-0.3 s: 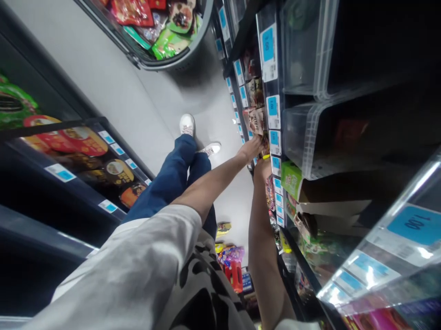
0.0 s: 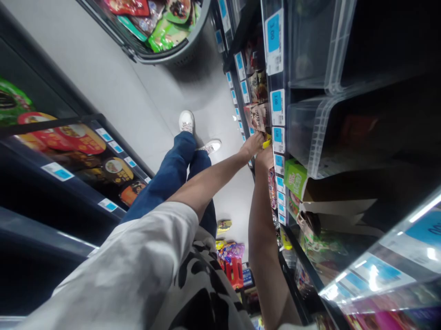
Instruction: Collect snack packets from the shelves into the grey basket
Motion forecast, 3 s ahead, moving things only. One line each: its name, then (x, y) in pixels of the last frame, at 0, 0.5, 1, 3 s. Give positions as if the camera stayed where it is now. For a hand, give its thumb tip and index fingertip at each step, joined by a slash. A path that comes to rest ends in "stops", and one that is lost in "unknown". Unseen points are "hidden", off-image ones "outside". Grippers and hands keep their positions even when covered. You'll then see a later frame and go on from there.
left hand: (261, 147)/(268, 139) (253, 154)/(263, 145) (240, 167)/(245, 162) (115, 34)/(126, 38)
right hand: (265, 147)/(266, 146) (261, 144)/(260, 137) (262, 142)/(259, 140) unknown

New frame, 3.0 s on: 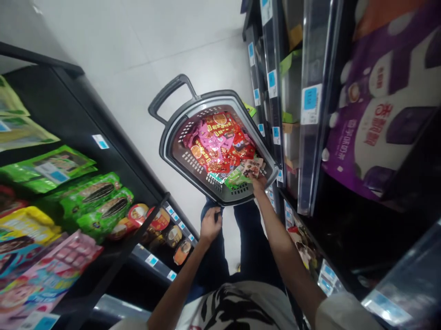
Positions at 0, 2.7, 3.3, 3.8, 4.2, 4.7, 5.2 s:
white and green snack packet: hidden (195, 212) (193, 213) (189, 224) outside hidden hidden
bunch of small red snack packets: (240, 149) (230, 159) (232, 148) (241, 182) (261, 266) outside outside
left hand: (219, 213)/(221, 208) (201, 211)/(199, 203) (197, 211)/(193, 202) (194, 218)/(192, 208) outside/(157, 295) unknown

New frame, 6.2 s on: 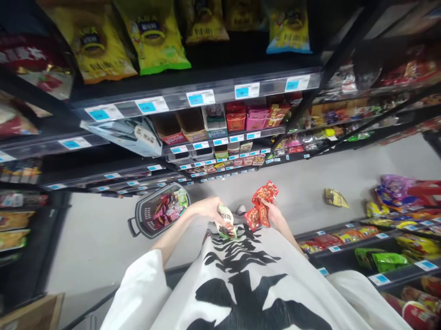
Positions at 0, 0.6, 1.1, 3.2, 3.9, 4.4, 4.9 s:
white and green snack packet: (227, 223) (244, 226) (250, 224) hidden hidden hidden hidden
bunch of small red snack packets: (261, 205) (270, 206) (273, 208) (258, 206) (266, 191) (250, 181) (249, 178)
left hand: (226, 226)/(226, 221) (237, 221)/(237, 215) (252, 225)/(255, 221) (248, 147)/(244, 142) (255, 196)/(253, 182) (235, 180)/(235, 179) (235, 178)/(234, 179)
right hand: (261, 199)/(263, 197) (271, 201)/(272, 198) (274, 203)/(275, 201) (260, 203)/(261, 206) (269, 188)/(270, 191) (255, 185)/(258, 185) (255, 182)/(254, 186)

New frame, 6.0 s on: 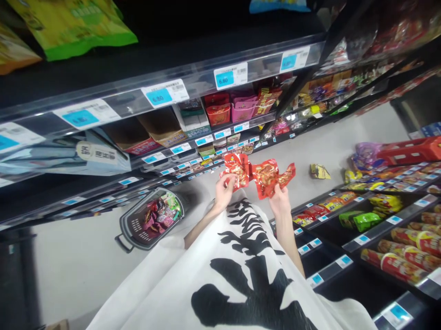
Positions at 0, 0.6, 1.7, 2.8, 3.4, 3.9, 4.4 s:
bunch of small red snack packets: (256, 174) (247, 191) (258, 204) (274, 199) (252, 204) (255, 204) (254, 226)
left hand: (235, 176)/(237, 177) (240, 198)/(242, 183) (256, 198)/(264, 188) (240, 174)/(239, 164) (251, 200)/(253, 193) (257, 205)/(252, 196) (254, 239)/(251, 226)
right hand: (274, 184)/(272, 182) (254, 190)/(257, 187) (272, 214)/(269, 214) (316, 217)/(312, 218) (260, 198)/(264, 194) (259, 199)/(262, 189) (253, 226)/(251, 204)

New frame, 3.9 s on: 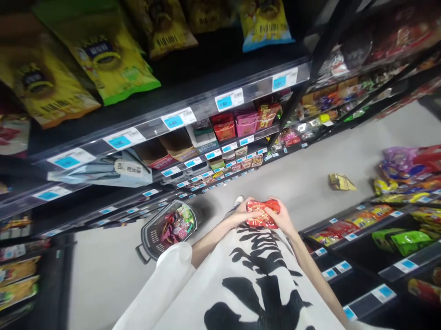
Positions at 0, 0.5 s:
bunch of small red snack packets: (262, 214) (260, 237)
left hand: (263, 214)/(258, 205) (261, 251)/(258, 237)
right hand: (265, 209)/(269, 199) (259, 237)/(257, 213)

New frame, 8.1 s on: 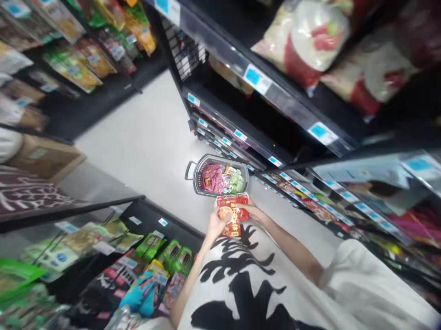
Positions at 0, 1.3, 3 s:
dark red packet with yellow lettering: (231, 218) outside hidden
red packet with white edge: (236, 199) outside (435, 327)
left hand: (235, 216)/(228, 211) outside outside
right hand: (236, 207)/(237, 203) outside outside/(431, 324)

